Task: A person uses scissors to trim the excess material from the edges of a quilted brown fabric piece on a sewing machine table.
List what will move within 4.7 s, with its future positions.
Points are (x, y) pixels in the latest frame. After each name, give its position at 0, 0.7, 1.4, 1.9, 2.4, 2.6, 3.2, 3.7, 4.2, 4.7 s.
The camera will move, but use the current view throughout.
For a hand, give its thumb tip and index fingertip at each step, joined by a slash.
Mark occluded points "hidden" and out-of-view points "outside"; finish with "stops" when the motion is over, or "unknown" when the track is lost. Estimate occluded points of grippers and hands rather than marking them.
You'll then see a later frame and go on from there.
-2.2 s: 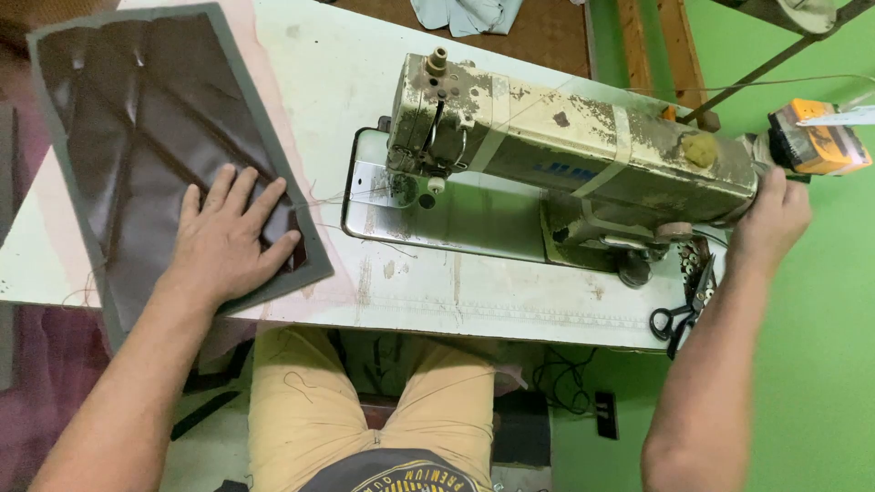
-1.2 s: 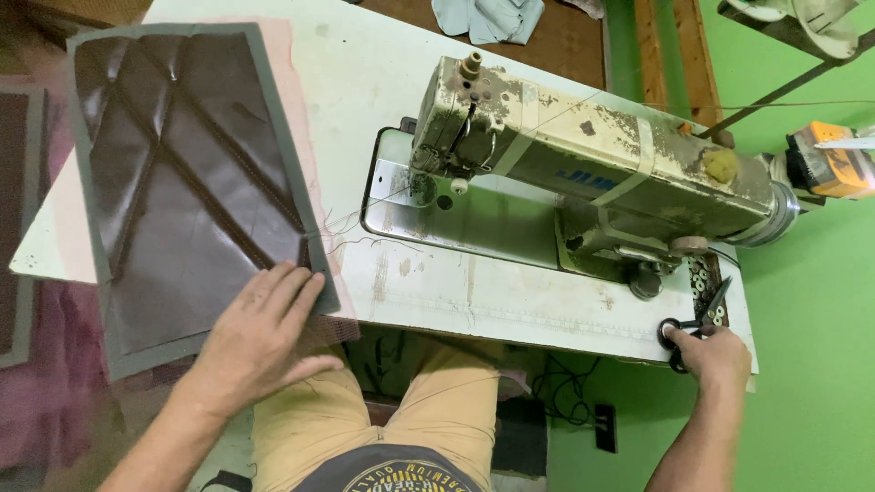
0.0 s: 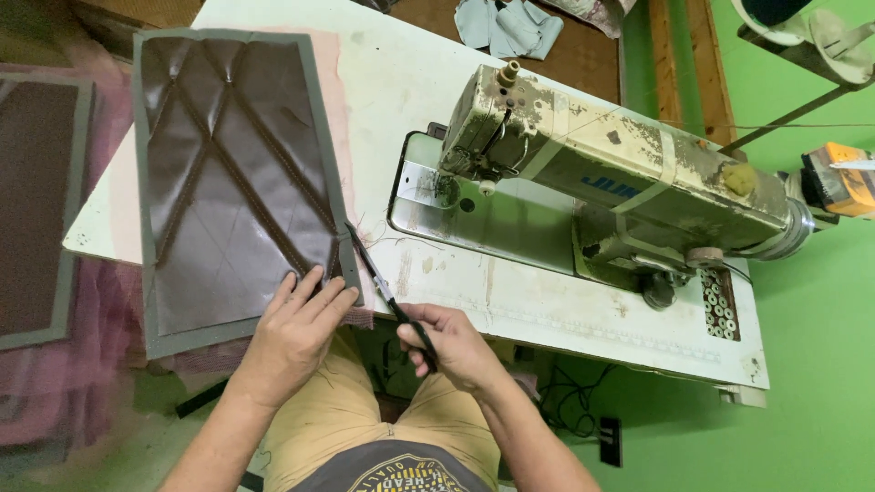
quilted brown fabric panel: (243, 189) (251, 221) (321, 259) (357, 285) (357, 282) (353, 282) (356, 277) (357, 282) (373, 254) (376, 240)
black scissors: (396, 307) (687, 364) (712, 322) stops
left hand: (341, 316)/(357, 293) (301, 226)/(278, 179) (377, 234)/(377, 190) (409, 246)/(411, 212) (408, 246)/(410, 214) (405, 243)/(405, 211) (404, 242)/(407, 210) (405, 243)/(408, 213) (427, 217)/(431, 190) (427, 197)/(434, 169)
right hand: (397, 328)/(394, 318) (674, 374)/(693, 369) (668, 320)/(691, 318) (460, 225)/(464, 226) (439, 210)/(439, 208) (438, 218)/(435, 211) (455, 218)/(451, 221) (445, 199)/(449, 200) (451, 254)/(436, 232) (449, 236)/(437, 210)

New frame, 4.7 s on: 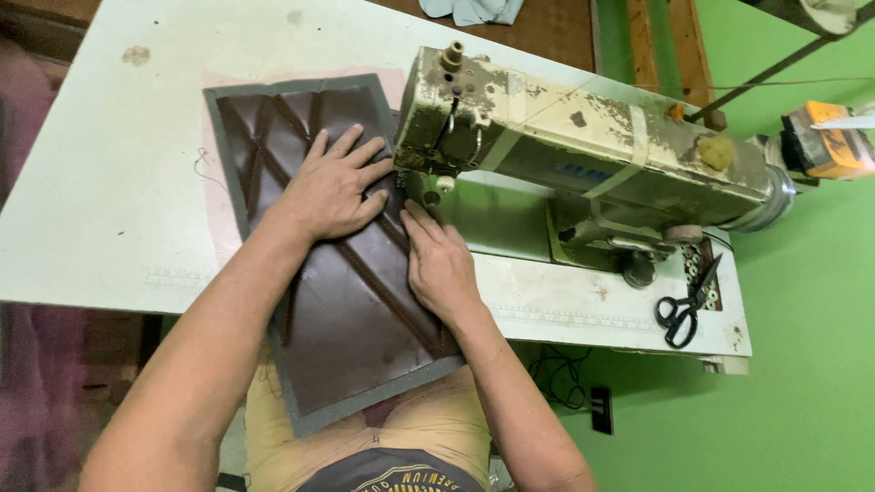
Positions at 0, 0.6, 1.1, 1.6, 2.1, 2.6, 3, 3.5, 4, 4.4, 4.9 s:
quilted brown fabric panel: (335, 249) (330, 249) (331, 249) (334, 252) (333, 248) (330, 251) (329, 255) (332, 253) (336, 233) (333, 196) (342, 152)
left hand: (386, 197)/(392, 163) (392, 284)/(361, 216) (390, 299)/(357, 222) (390, 298)/(355, 226) (377, 300)/(355, 241) (366, 293)/(357, 238) (364, 291)/(354, 235) (372, 295)/(380, 249) (373, 275)/(381, 226) (373, 248)/(376, 209) (381, 247)/(363, 193)
right hand: (413, 238)/(397, 211) (423, 270)/(412, 239) (614, 308)/(623, 290) (625, 270)/(644, 275) (407, 220)/(398, 198) (409, 331)/(387, 306) (398, 406)/(383, 379) (424, 332)/(419, 300) (426, 310)/(422, 279) (430, 291)/(427, 261) (430, 266)/(427, 239)

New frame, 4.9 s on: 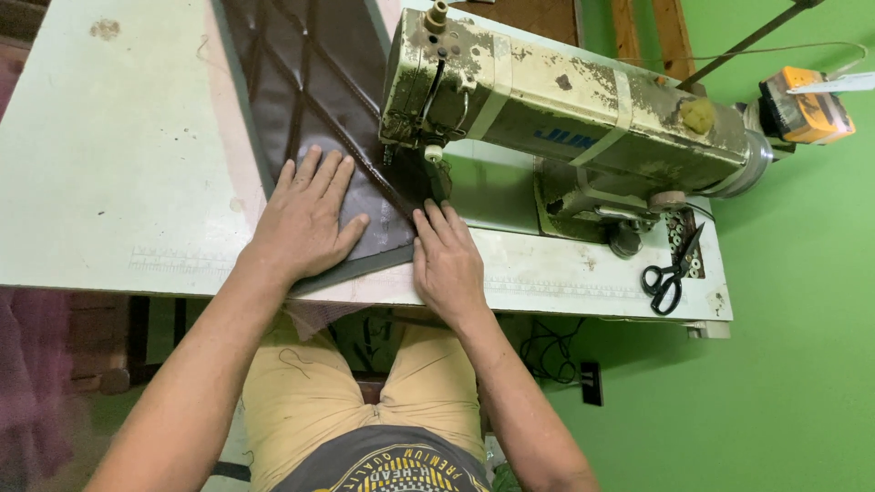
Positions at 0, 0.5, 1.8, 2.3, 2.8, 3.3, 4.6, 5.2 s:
quilted brown fabric panel: (325, 123) (329, 90) (325, 38) (202, 201) (319, 298) (318, 299) (293, 244) (294, 246)
left hand: (369, 220)/(349, 167) (371, 212)/(348, 144) (375, 151)/(347, 87) (336, 198)/(312, 206) (349, 208)/(359, 170) (366, 219)/(370, 175) (386, 276)/(377, 223) (375, 295)/(359, 237)
right hand: (419, 238)/(415, 211) (416, 210)/(417, 202) (421, 161)/(437, 169) (443, 164)/(444, 149) (419, 201)/(431, 219) (424, 199)/(429, 210) (521, 229)/(519, 212) (607, 243)/(631, 241)

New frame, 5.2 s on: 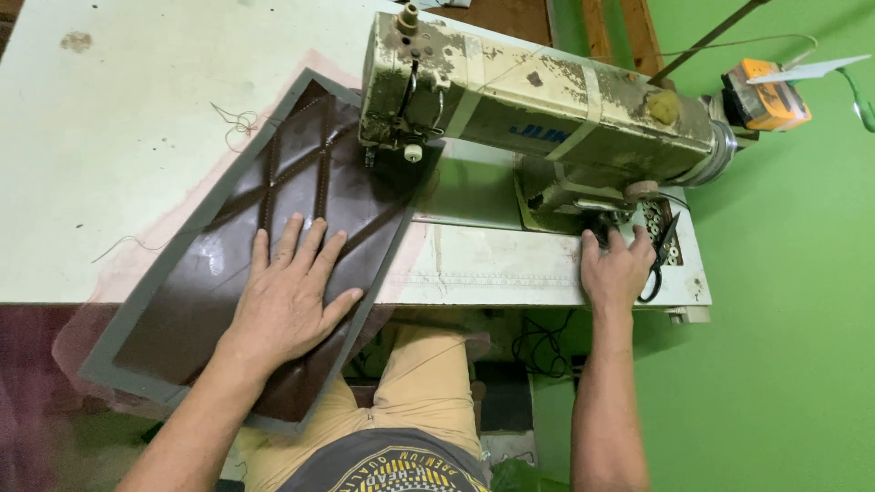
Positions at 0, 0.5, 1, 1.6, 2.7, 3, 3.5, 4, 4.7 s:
quilted brown fabric panel: (276, 249) (274, 252) (270, 248) (274, 249) (274, 202) (275, 187) (279, 158) (283, 134) (284, 125)
left hand: (360, 294)/(341, 237) (356, 301)/(336, 238) (344, 304)/(334, 235) (344, 306)/(334, 237) (346, 260)/(333, 185) (347, 243)/(334, 169) (350, 214)/(336, 142) (351, 188)/(339, 120) (330, 134)/(318, 85)
right hand: (586, 235)/(609, 232) (386, 198)/(367, 174) (387, 264)/(364, 251) (398, 260)/(385, 233) (401, 220)/(388, 199) (406, 208)/(412, 220) (404, 175)/(395, 159) (411, 153)/(417, 164) (554, 181)/(548, 182)

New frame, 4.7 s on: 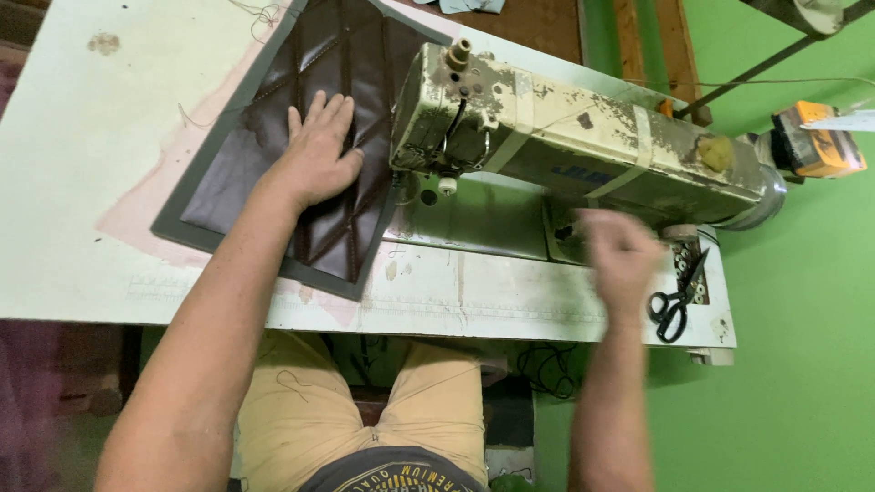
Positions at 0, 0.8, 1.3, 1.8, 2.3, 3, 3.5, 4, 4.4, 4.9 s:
quilted brown fabric panel: (312, 139) (282, 157) (258, 161) (189, 207) (163, 238) (161, 245) (154, 246) (147, 259) (169, 263) (137, 315)
black scissors: (680, 298) (680, 298) (680, 298) (680, 298) (680, 298) (690, 309) (397, 371) (364, 343) (585, 352) (695, 313)
left hand: (359, 152)/(349, 98) (374, 184)/(353, 135) (350, 191)/(329, 140) (292, 229)/(269, 174) (272, 262)/(259, 217) (258, 381)/(295, 340) (267, 395)/(279, 347) (293, 389)/(299, 340) (282, 252)/(298, 217) (199, 257)/(167, 208)
right hand: (591, 218)/(584, 218) (776, 218)/(747, 197) (770, 161)/(760, 188) (772, 153)/(768, 182) (681, 295)/(704, 304) (692, 316)/(687, 314) (417, 399)/(394, 377) (371, 366)/(367, 341) (581, 372)/(581, 355) (675, 324)/(681, 335)

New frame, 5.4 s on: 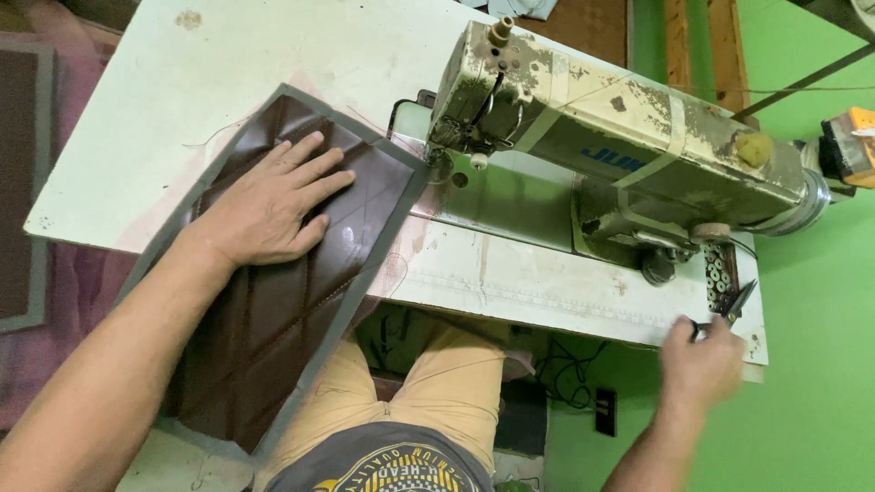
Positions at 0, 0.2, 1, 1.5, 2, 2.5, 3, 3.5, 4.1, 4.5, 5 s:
quilted brown fabric panel: (267, 280) (275, 294) (322, 307) (306, 264) (305, 262) (309, 268) (306, 268) (304, 264) (301, 259) (304, 231) (311, 209)
left hand: (330, 220)/(352, 172) (347, 235)/(362, 188) (404, 249)/(404, 192) (421, 212)/(423, 163) (423, 209)/(426, 160) (424, 210)/(425, 155) (424, 209)/(429, 171) (421, 215)/(419, 161) (418, 232)/(409, 166) (415, 213)/(405, 148) (416, 224)/(403, 142)
right hand: (685, 318)/(713, 319) (493, 330)/(489, 335) (432, 223)/(430, 202) (440, 197)/(446, 197) (451, 190)/(455, 183) (433, 169)/(436, 170) (471, 156)/(485, 167) (448, 203)/(448, 199) (443, 195)/(448, 201) (458, 170)/(457, 162) (464, 164)/(470, 164)

